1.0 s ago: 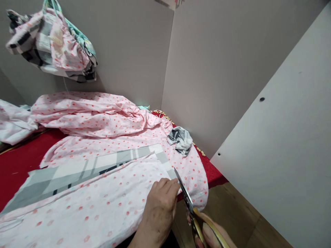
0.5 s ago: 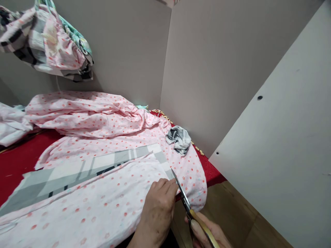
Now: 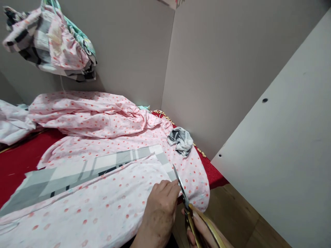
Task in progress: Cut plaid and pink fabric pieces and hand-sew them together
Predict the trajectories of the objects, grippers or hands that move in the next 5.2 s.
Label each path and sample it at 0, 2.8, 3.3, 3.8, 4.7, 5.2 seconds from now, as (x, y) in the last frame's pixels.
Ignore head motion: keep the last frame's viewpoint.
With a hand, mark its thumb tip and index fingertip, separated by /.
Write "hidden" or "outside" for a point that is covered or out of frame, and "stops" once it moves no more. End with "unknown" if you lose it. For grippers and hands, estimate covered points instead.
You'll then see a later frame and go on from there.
gold-handled scissors: (189, 209) hidden hidden hidden (181, 182) (178, 175)
pale pink dotted fabric piece: (92, 208) (98, 200) (98, 197) (98, 196) (99, 195) (100, 194)
left hand: (178, 195)/(183, 194) (169, 192)/(180, 180) (168, 191)/(179, 181) stops

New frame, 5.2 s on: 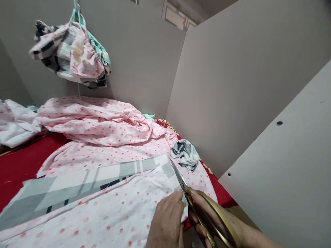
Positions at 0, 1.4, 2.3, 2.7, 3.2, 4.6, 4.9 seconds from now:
gold-handled scissors: (190, 196) (189, 195) (188, 194) (187, 187) (185, 184) (181, 179) (181, 178)
pale pink dotted fabric piece: (103, 214) (103, 211) (104, 208) (106, 210) stops
right hand: (191, 189)/(191, 212) (190, 190)/(187, 209) (186, 188)/(186, 205) (184, 183)/(184, 199) (182, 179)/(182, 196) (178, 171)/(179, 186) (178, 169)/(179, 183)

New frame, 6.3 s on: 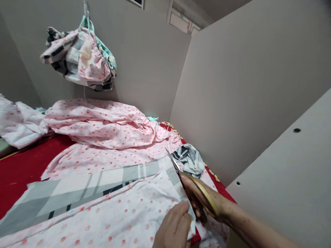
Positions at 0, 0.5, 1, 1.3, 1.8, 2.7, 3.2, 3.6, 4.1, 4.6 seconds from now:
pale pink dotted fabric piece: (111, 216) (111, 215) (112, 215) (111, 216) (110, 222) (111, 219) (111, 219) (112, 218) (111, 219) (98, 222)
left hand: (181, 227)/(191, 219) (182, 227)/(192, 219) (184, 226)/(192, 219) (182, 227)/(191, 218) (187, 230)/(195, 220) (187, 231)/(194, 220) (185, 229)/(193, 220) (186, 230)/(194, 220) (185, 229)/(193, 220) (167, 179)/(172, 179)
right hand: (181, 174)/(184, 189) (181, 173)/(185, 188) (180, 173)/(186, 187) (187, 174)/(189, 193) (186, 173)/(188, 190) (181, 168)/(184, 184) (180, 168)/(185, 184) (183, 168)/(187, 187) (181, 170)/(184, 183) (184, 167)/(190, 187)

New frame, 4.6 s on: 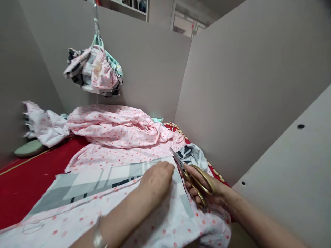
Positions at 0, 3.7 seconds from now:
gold-handled scissors: (187, 172) (179, 199)
pale pink dotted fabric piece: (106, 208) (120, 201)
grey plaid fabric piece: (106, 178) (144, 169)
large pink dotted cloth: (122, 132) (167, 138)
left hand: (167, 176)/(172, 176) (74, 172)/(72, 159)
right hand: (184, 165)/(189, 184) (164, 136)/(169, 130)

